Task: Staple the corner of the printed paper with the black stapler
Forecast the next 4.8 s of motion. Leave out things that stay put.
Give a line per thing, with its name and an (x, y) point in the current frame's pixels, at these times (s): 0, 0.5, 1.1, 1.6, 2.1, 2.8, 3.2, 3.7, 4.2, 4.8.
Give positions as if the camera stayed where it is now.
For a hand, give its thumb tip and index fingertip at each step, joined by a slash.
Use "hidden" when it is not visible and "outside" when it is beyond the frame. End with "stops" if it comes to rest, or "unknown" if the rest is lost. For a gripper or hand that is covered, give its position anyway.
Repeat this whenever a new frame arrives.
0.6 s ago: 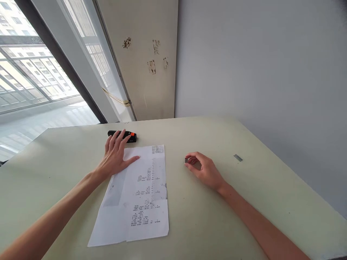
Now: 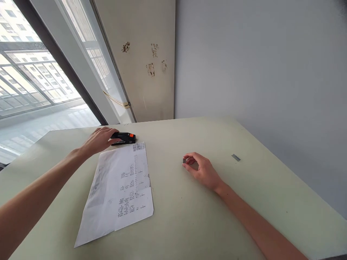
black stapler with orange button: (121, 138) (150, 139) (182, 162) (181, 164) (180, 166) (179, 168) (180, 168) (188, 168) stops
short strip of staples: (184, 161) (189, 155) (199, 150) (194, 154) (191, 156) (191, 156) (191, 156) (191, 156) (191, 156) (169, 149)
left hand: (122, 139)/(119, 136) (152, 140)/(147, 136) (182, 165)/(177, 160) (170, 186)/(168, 163) (169, 172)/(167, 168) (165, 174)/(164, 166) (163, 171)/(164, 170) (160, 175)/(162, 163) (189, 158)/(194, 153) (168, 151)/(169, 150)
right hand: (184, 164)/(183, 160) (189, 157)/(189, 155) (199, 151)/(201, 149) (193, 156)/(194, 153) (194, 156)/(191, 153) (192, 159)/(190, 152) (185, 170)/(184, 164) (199, 155)/(196, 159) (200, 150)/(198, 158) (199, 151)/(197, 160)

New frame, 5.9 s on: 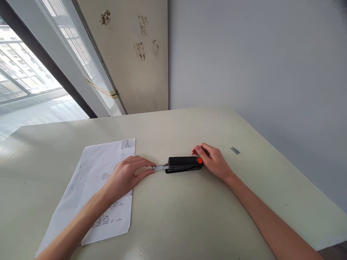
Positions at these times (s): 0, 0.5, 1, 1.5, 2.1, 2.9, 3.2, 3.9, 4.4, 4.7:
black stapler with orange button: (184, 165) (183, 170) (184, 172) (183, 174) (180, 173) (182, 170) (182, 170) (178, 167) (181, 167) (182, 167)
printed white paper sheets: (97, 190) (97, 190) (97, 190) (97, 190) (107, 208) (143, 226) (143, 229) (142, 231) (135, 223) (136, 218)
left hand: (154, 171)/(156, 167) (165, 187)/(166, 171) (176, 184)/(176, 166) (152, 163)/(151, 153) (128, 156)/(122, 157) (148, 167)/(150, 166) (144, 187)/(149, 169) (145, 196)/(148, 176) (136, 186)/(139, 170) (135, 184)/(139, 169)
right hand: (196, 146)/(194, 156) (196, 146)/(183, 156) (195, 148)/(182, 157) (180, 177)/(181, 170) (177, 175)/(180, 170) (176, 174)/(180, 169) (176, 174)/(180, 169) (174, 171)/(176, 166) (176, 169)/(177, 165) (178, 169)/(178, 164)

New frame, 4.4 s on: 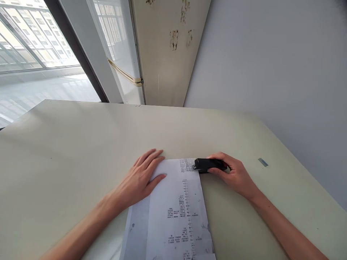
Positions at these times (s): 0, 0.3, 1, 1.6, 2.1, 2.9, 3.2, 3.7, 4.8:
black stapler with orange button: (211, 165) (212, 166) (210, 161) (200, 161) (198, 163) (195, 164) (195, 164) (210, 162) (208, 160)
printed white paper sheets: (168, 214) (168, 205) (166, 208) (162, 211) (158, 215) (157, 216) (156, 217) (158, 218) (165, 209)
right hand: (209, 167)/(207, 163) (209, 167)/(207, 162) (208, 163)/(206, 158) (192, 141)/(186, 144) (187, 145)/(186, 145) (186, 147)/(184, 147) (186, 148)/(183, 146) (183, 150)/(181, 141) (224, 158)/(220, 153)

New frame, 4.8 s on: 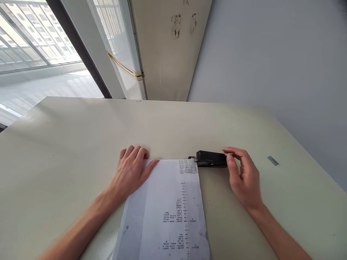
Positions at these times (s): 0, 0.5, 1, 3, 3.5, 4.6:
black stapler with orange button: (211, 159) (211, 158) (212, 159) hidden hidden (149, 134)
printed white paper sheets: (164, 214) (164, 214) (164, 215) (192, 198) (193, 192) (220, 157)
left hand: (156, 160)/(147, 162) (158, 164)/(151, 162) (157, 170)/(153, 175) unknown
right hand: (230, 157)/(225, 152) (229, 160)/(224, 153) (227, 165)/(222, 162) (231, 152)/(233, 164) (232, 149)/(232, 158) (226, 152)/(219, 141)

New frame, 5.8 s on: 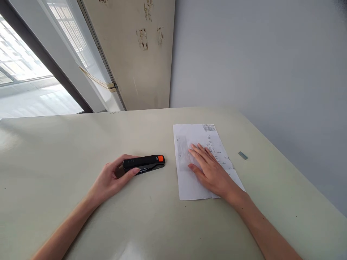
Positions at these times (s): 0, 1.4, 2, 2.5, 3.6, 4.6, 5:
black stapler with orange button: (144, 164) (153, 175) (154, 177) (156, 184) (165, 185) (172, 170) (166, 175)
printed white paper sheets: (202, 160) (208, 166) stops
left hand: (139, 169)/(139, 162) (38, 152)/(51, 149) (86, 147)/(88, 149) (101, 150)/(104, 151) (137, 165)/(152, 171) (150, 181)/(156, 163) (138, 175)/(145, 179)
right hand: (190, 165)/(186, 150) (180, 184)/(169, 174) (169, 188)/(164, 172) (167, 185)/(168, 189) (176, 176)/(166, 186) (183, 172)/(183, 171) (176, 183)/(174, 176)

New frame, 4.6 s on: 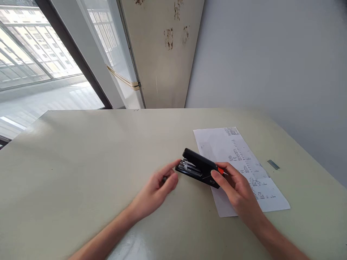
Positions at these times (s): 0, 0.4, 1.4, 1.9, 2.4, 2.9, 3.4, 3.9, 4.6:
black stapler with orange button: (200, 168) (193, 172) (188, 176) (188, 176) (189, 175) (188, 174) (154, 146) (128, 126) (127, 125)
left hand: (179, 176)/(181, 159) (167, 169)/(172, 174) (162, 163)/(164, 158) (163, 163)/(166, 163) (166, 165)/(167, 162) (182, 179)/(176, 156) (152, 152)/(141, 138) (128, 132)/(116, 125) (119, 127)/(105, 120)
right hand: (212, 171)/(209, 171) (205, 181)/(201, 174) (173, 239)/(161, 224) (176, 227)/(173, 221) (197, 224)/(190, 224) (267, 144)/(270, 141) (268, 148)/(268, 145) (237, 158)/(232, 157) (253, 153)/(261, 151)

